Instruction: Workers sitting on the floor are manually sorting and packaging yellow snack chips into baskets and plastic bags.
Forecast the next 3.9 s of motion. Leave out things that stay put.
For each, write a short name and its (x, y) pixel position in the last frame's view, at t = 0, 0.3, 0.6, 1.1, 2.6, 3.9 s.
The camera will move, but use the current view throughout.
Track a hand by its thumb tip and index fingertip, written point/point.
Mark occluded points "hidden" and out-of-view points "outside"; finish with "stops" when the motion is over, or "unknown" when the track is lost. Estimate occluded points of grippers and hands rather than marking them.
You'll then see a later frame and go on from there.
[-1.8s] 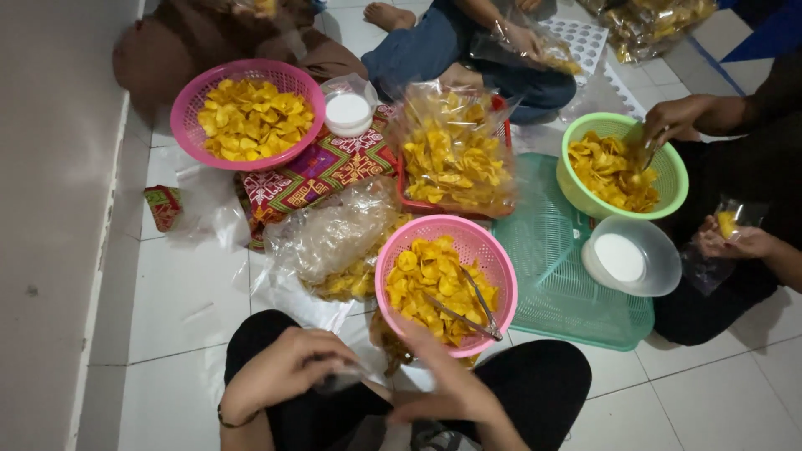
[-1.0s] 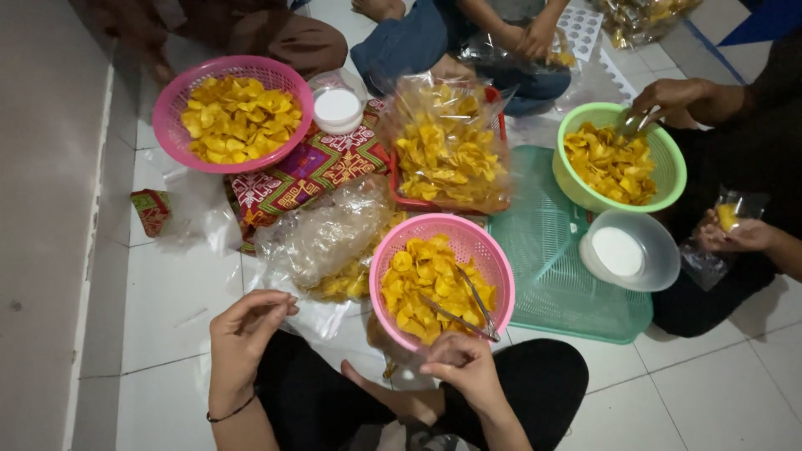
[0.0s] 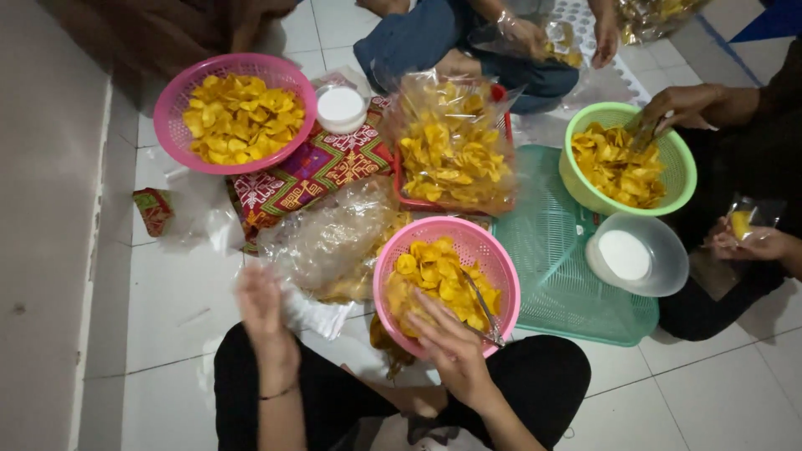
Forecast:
metal tongs: (481, 313) (481, 313) (481, 313) (481, 313) (481, 313) (482, 254)
narrow clear plastic bag: (351, 313) (380, 327) (391, 311) (396, 304) (393, 308) (353, 289)
left hand: (275, 289)/(256, 266) (330, 285)/(346, 257) (364, 286)/(369, 251) (369, 290)/(359, 247) (369, 293)/(358, 266) (324, 287)/(312, 268)
right hand: (421, 347)/(405, 318) (404, 371)/(384, 342) (412, 357)/(397, 325) (415, 363)/(405, 333) (420, 400)/(420, 345) (493, 262)/(483, 248)

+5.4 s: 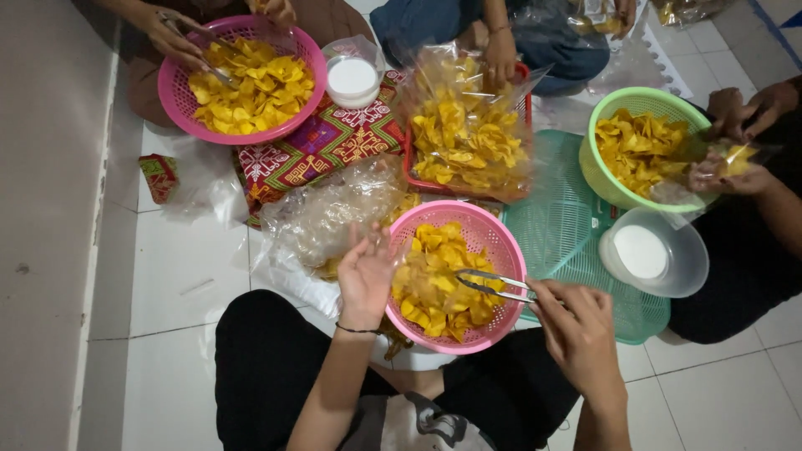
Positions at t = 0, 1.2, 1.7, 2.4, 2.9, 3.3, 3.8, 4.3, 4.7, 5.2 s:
metal tongs: (504, 287) (484, 288) (455, 278) (468, 268) (455, 267) (456, 276) (449, 280) (525, 287) (498, 290) (500, 283)
narrow clear plastic bag: (407, 261) (430, 273) (431, 270) (431, 265) (430, 263) (432, 270) (430, 273) (406, 270) stops
small portion of yellow chips: hidden (426, 269) (410, 256) (410, 251) (400, 251) (402, 261) (403, 262) (364, 261) stops
left hand: (367, 242)/(352, 217) (398, 246)/(384, 220) (415, 250)/(407, 226) (407, 253)/(401, 241) (418, 253)/(425, 234) (400, 244)/(404, 227) (413, 249)/(423, 241) (363, 251)/(364, 239) (356, 249)/(346, 235) (356, 250)/(347, 238)
right hand: (532, 309)/(531, 280) (526, 319)/(510, 278) (494, 303)/(478, 271) (502, 298)/(496, 268) (484, 295)/(479, 272) (483, 305)/(482, 280) (481, 309)/(474, 285) (543, 313)/(547, 281) (517, 302)/(508, 286) (518, 294)/(509, 276)

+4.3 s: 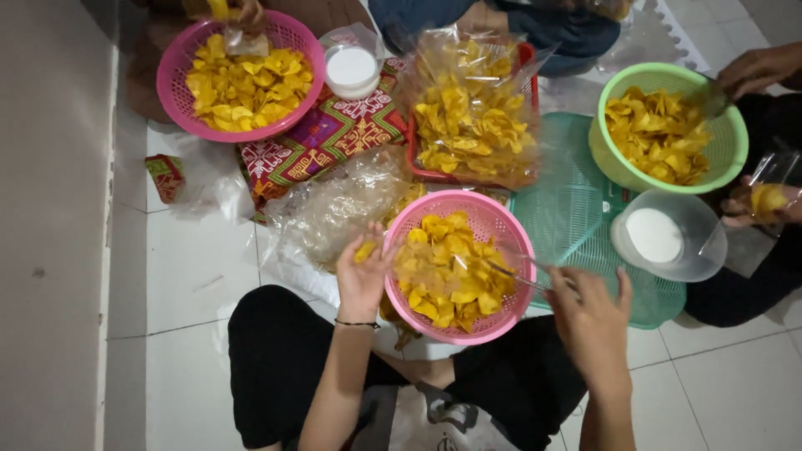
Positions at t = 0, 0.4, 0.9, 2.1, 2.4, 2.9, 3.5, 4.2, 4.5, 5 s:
metal tongs: (529, 273) (502, 277) (504, 269) (496, 281) (465, 273) (467, 278) (464, 278) (532, 260) (509, 263) (535, 264)
narrow clear plastic bag: (407, 258) (403, 260) (403, 260) (424, 268) (432, 271) (432, 270) (431, 269) (405, 260) stops
small portion of yellow chips: (365, 251) (360, 252) (359, 253) (385, 254) (407, 259) (406, 262) (396, 255) (364, 256) stops
left hand: (363, 241)/(364, 228) (356, 239)/(345, 225) (356, 240)/(347, 228) (380, 247)/(370, 222) (394, 249)/(386, 218) (401, 249)/(392, 218) (401, 248)/(396, 216) (360, 243)/(350, 235) (339, 240)/(346, 234) (348, 243)/(351, 237)
right hand: (549, 299)/(552, 266) (522, 288)/(513, 271) (523, 279)/(514, 262) (531, 295)/(524, 270) (499, 291)/(492, 271) (503, 297)/(496, 276) (500, 292)/(494, 276) (546, 281)/(549, 261) (514, 279)/(514, 264) (543, 279)/(549, 267)

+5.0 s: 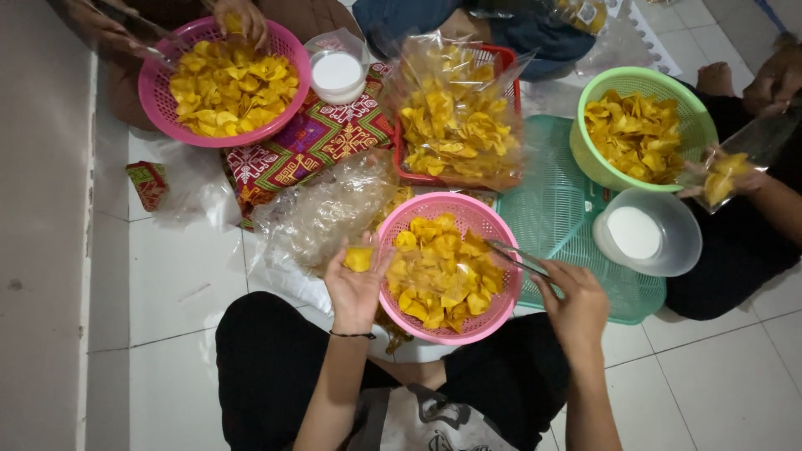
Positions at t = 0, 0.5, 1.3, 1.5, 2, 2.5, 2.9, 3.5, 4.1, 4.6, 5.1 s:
metal tongs: (525, 262) (510, 260) (503, 269) (502, 273) (495, 284) (488, 283) (488, 287) (527, 276) (514, 279) (512, 281) (478, 281)
small portion of yellow chips: (358, 258) (345, 260) (341, 260) (342, 260) (342, 260) (343, 260) (344, 260) (345, 259) (356, 258) (349, 259) (374, 258)
left hand: (341, 247)/(344, 241) (329, 249)/(331, 243) (326, 250)/(327, 244) (327, 251)/(329, 244) (327, 249)/(329, 243) (328, 249)/(329, 242) (329, 249)/(330, 243) (335, 251)/(330, 245) (344, 253)/(342, 248) (336, 256)/(334, 249) (362, 257)/(356, 228)
right hand: (533, 277)/(538, 265) (523, 275)/(522, 261) (515, 281)/(510, 271) (515, 286)/(509, 274) (507, 302)/(502, 282) (496, 299)/(497, 285) (497, 305)/(500, 290) (538, 299)/(547, 277) (544, 302)/(549, 283) (550, 299)/(553, 293) (511, 300)/(513, 285)

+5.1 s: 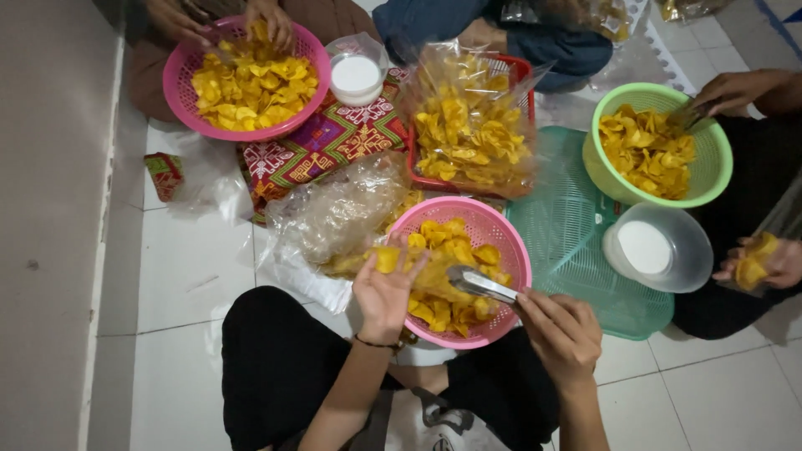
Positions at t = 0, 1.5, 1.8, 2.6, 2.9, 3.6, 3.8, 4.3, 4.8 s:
metal tongs: (489, 287) (464, 286) (466, 286) (499, 272) (500, 266) (540, 286) (519, 289) (475, 278) (478, 277)
narrow clear plastic bag: (426, 272) (425, 265) (426, 267) (393, 261) (393, 260) (402, 264) (406, 267) (428, 267) (423, 267)
small portion of yellow chips: (386, 259) (398, 251) (399, 252) (358, 252) (358, 251) (364, 253) (372, 256) (401, 257) (396, 255)
left hand: (374, 257)/(369, 229) (387, 247)/(404, 226) (392, 254)/(403, 238) (344, 247)/(346, 233) (343, 246)/(340, 234) (350, 252)/(359, 231) (359, 253)/(368, 231) (389, 252)/(370, 233) (378, 246)/(385, 233)
right hand: (520, 307)/(524, 293) (493, 302)/(489, 288) (496, 306)/(490, 289) (514, 280)/(506, 267) (513, 275)/(505, 262) (571, 303)/(574, 283) (561, 307)/(548, 288) (508, 296)/(496, 284) (513, 296)/(500, 279)

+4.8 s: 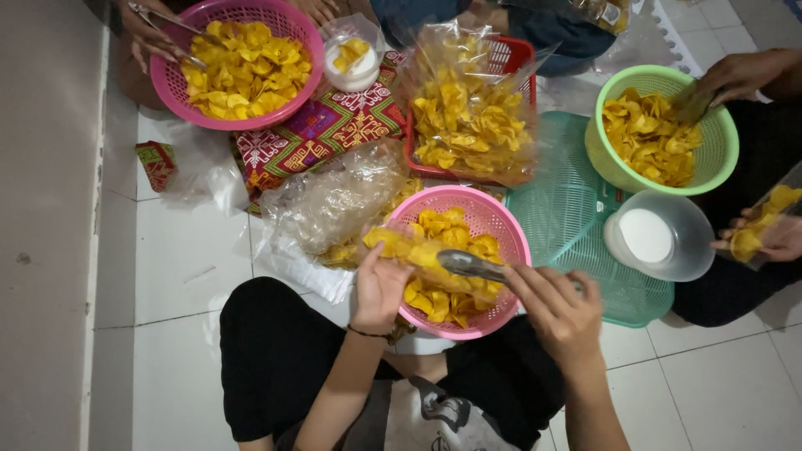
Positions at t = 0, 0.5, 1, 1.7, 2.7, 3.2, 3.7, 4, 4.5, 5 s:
metal tongs: (481, 268) (504, 274) (522, 275) (516, 270) (567, 286) (491, 272) (503, 268) (529, 276) (511, 266) (518, 266)
narrow clear plastic bag: (424, 257) (403, 250) (401, 249) (403, 249) (406, 250) (420, 251) (413, 251) (406, 247) (406, 248) (413, 247)
small portion of yellow chips: (396, 246) (368, 241) (368, 239) (368, 241) (373, 239) (392, 240) (386, 240) (370, 238) (371, 242) (379, 240)
left hand: (378, 236)/(384, 222) (354, 233)/(360, 218) (355, 236)/(357, 223) (358, 236)/(363, 221) (360, 239)/(371, 221) (382, 241)/(364, 214) (372, 236)/(375, 220) (353, 240)/(357, 228) (357, 236)/(362, 227) (365, 238)/(371, 232)
right hand: (517, 287)/(504, 271) (520, 292)/(514, 270) (533, 289)/(534, 281) (511, 290)/(522, 267) (595, 314)/(602, 294) (529, 284)/(525, 271) (538, 292)/(537, 270) (549, 296)/(558, 266) (534, 285)/(527, 268) (539, 269)/(535, 263)

